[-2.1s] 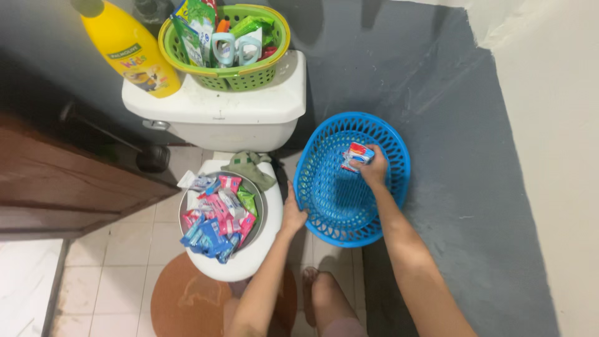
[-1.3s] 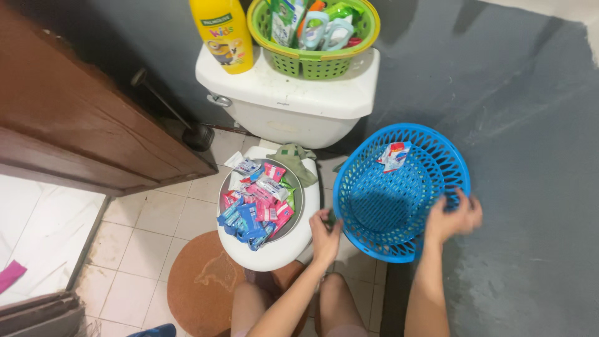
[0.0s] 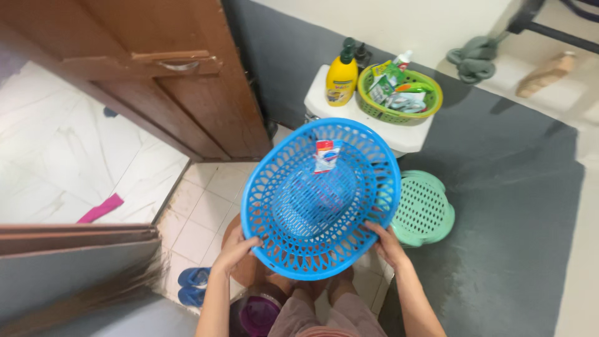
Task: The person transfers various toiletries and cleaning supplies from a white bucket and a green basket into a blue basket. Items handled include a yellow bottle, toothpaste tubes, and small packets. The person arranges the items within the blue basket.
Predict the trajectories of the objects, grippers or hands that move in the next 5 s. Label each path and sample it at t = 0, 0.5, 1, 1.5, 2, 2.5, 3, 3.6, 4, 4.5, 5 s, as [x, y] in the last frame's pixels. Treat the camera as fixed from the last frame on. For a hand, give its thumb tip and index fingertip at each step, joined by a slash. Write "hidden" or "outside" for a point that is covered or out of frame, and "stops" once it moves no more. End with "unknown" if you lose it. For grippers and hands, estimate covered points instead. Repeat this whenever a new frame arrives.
blue plastic basket: [320, 198] [466, 190] [500, 166] [445, 170] [441, 133] [420, 130] [401, 130] [403, 124] [405, 125] [399, 123] [394, 115]
small green basket of toiletries: [399, 94] [399, 94] [395, 126] [419, 165] [440, 199] stops
yellow pump bottle: [341, 81] [341, 81] [341, 81] [341, 81] [341, 81] [346, 68] [387, 44] [417, 33] stops
black square pump bottle: [362, 57] [362, 57] [362, 57] [362, 57] [362, 57] [362, 57] [362, 57] [362, 57] [364, 58] [345, 46] outside
left hand: [259, 241]/[261, 222] [371, 125]/[353, 115] [389, 149]/[380, 137] [412, 197]/[409, 192] [353, 166]/[342, 157] [352, 76]/[346, 46] [385, 62]/[391, 17] [356, 58]/[356, 36] [365, 61]/[357, 53] [347, 43]/[339, 31] outside
right hand: [370, 224]/[366, 214] [479, 242]/[487, 229] [540, 223]/[536, 207] [485, 214]/[483, 205] [446, 178]/[444, 171] [411, 172]/[411, 166] [389, 172]/[391, 167] [398, 170]/[395, 162] [399, 169]/[390, 162] [401, 171]/[392, 163] [381, 164]/[375, 156]

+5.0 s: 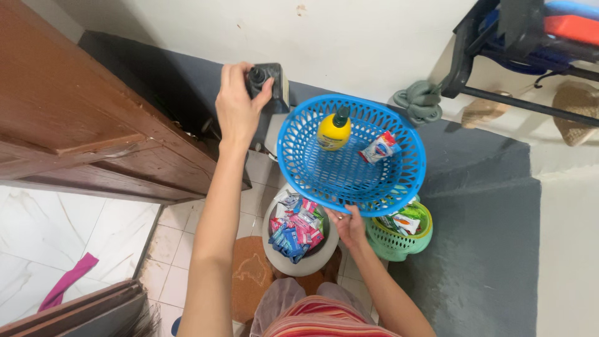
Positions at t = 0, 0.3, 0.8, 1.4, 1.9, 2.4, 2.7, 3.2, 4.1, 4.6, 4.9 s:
blue plastic basket: [351, 155] [340, 151] [341, 154] [335, 151] [338, 150] [343, 154] stops
yellow pump bottle: [334, 131] [334, 131] [334, 131] [315, 129] [323, 128] stops
black square pump bottle: [267, 88] [326, 155] [351, 137] stops
pink Bioderm soap packet: hidden hidden hidden hidden hidden hidden hidden [308, 212] [368, 164] [378, 154] [368, 165]
blue Bioderm soap packet: hidden hidden hidden hidden hidden hidden hidden [286, 235] [289, 228] [368, 143] [363, 152]
left hand: [272, 81]/[251, 68] [331, 148]/[312, 132] [349, 120]/[343, 109] [341, 148]/[296, 136] [319, 158]/[293, 143] [305, 195]/[295, 184] [299, 207]/[290, 193] [300, 248]/[289, 240] [290, 237]/[277, 231] [378, 154]/[372, 141] [348, 186]/[350, 171]
right hand: [346, 206]/[340, 197] [335, 199]/[331, 196] [343, 203]/[333, 195] [338, 201]/[335, 193] [340, 200]/[335, 193] [342, 216]/[341, 203] [337, 215]/[340, 216] [306, 226]/[315, 207] [369, 174]/[373, 150] [375, 162]/[379, 140] [368, 166]/[373, 149]

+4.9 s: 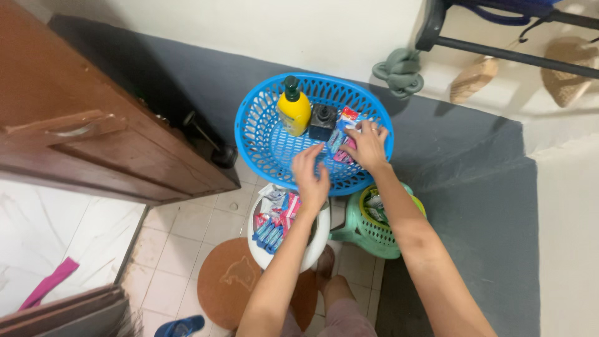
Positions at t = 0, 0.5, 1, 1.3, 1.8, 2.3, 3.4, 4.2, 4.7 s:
pink Safeguard soap packet: hidden hidden hidden [284, 210] [286, 224] [294, 222] [326, 154] [264, 129] [261, 144]
strip of blue soap packets: [269, 235] [269, 235] [265, 243] [261, 248] [271, 248] stops
left hand: [319, 168]/[319, 150] [248, 237]/[246, 225] [263, 244]/[247, 233] [264, 244]/[253, 236] [259, 244]/[253, 232] [297, 239]/[281, 215] [322, 159]/[314, 146] [273, 182]/[251, 165] [276, 184]/[248, 165]
right hand: [342, 147]/[347, 129] [301, 223]/[301, 215] [271, 227]/[275, 224] [273, 269]/[268, 240] [285, 219]/[285, 195] [286, 226]/[293, 209] [337, 139]/[332, 137] [270, 135]/[272, 116] [269, 162]/[250, 139]

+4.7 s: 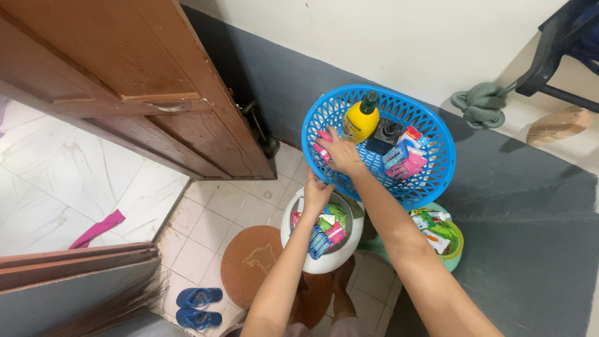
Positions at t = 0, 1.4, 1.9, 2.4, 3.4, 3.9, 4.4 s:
pink Safeguard soap packet: [324, 146] [336, 128] stops
white and red soap packet: hidden hidden [313, 209] [307, 216] [342, 142] [358, 141] [355, 134]
small white packet: [309, 196] [309, 196] [309, 196] [304, 194] [393, 142] [377, 144] [377, 144]
left hand: [332, 186]/[309, 163] [303, 223]/[295, 209] [300, 257]/[295, 245] [316, 230]/[301, 223] [340, 159]/[334, 145] [358, 141]/[349, 132] [348, 139]/[340, 130]
right hand: [330, 164]/[317, 140] [356, 226]/[352, 221] [329, 223]/[322, 215] [316, 205]/[311, 197] [389, 152]/[397, 139] [383, 146]/[384, 143] [392, 146]/[394, 140]

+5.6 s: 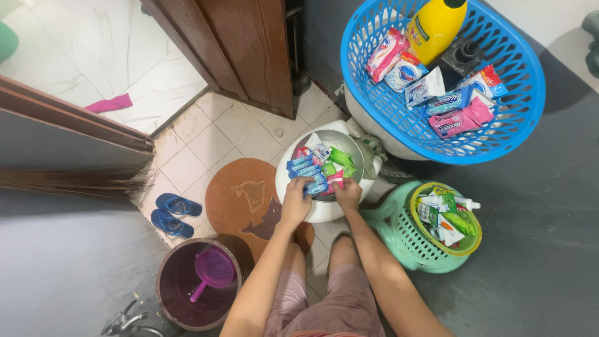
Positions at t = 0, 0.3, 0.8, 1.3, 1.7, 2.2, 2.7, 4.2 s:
strip of blue soap packets: [307, 174] [315, 181] [312, 182] [356, 161] [454, 67] [559, 27] [495, 10] [488, 13]
strip of pink soap packets: [335, 182] [349, 185] [345, 162] [345, 162] [345, 162] [345, 162] [345, 162] [326, 175]
left hand: [307, 197]/[311, 181] [307, 193]/[289, 177] [309, 202]/[293, 182] [349, 155]/[335, 121] [399, 119]/[385, 109] [396, 137]/[374, 114] [393, 138]/[371, 116] [314, 197]/[313, 187]
right hand: [332, 180]/[341, 179] [347, 184]/[356, 185] [320, 199]/[319, 174] [381, 183]/[371, 157] [447, 103]/[465, 64] [535, 66]/[571, 26] [496, 28]/[510, 7] [352, 165]/[358, 170]

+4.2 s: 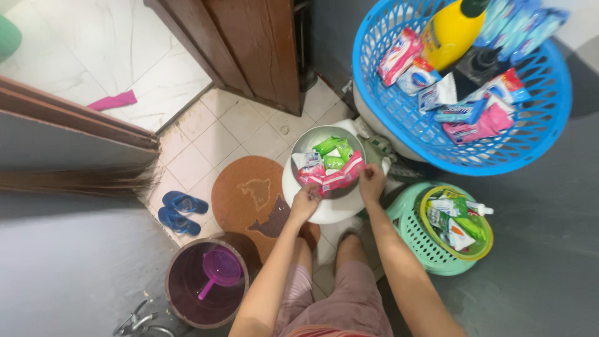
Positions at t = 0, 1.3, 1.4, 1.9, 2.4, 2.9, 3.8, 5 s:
strip of pink soap packets: [331, 176] [380, 161] [404, 163] [379, 154] [420, 166] [397, 175] [480, 187] outside
short strip of pink soap packets: hidden hidden hidden hidden hidden hidden [395, 194] [317, 135]
left hand: [318, 198]/[317, 187] [307, 131]/[313, 107] [328, 164]/[347, 138] [326, 123]/[350, 90] [357, 198]/[389, 120] [357, 194]/[375, 170] [456, 154]/[462, 167] [350, 116]/[350, 123]
right hand: [358, 165]/[364, 171] [390, 164]/[386, 142] [399, 150]/[392, 127] [382, 159]/[375, 138] [424, 160]/[400, 143] [417, 171]/[405, 159] [472, 118]/[468, 120] [557, 62]/[553, 85]

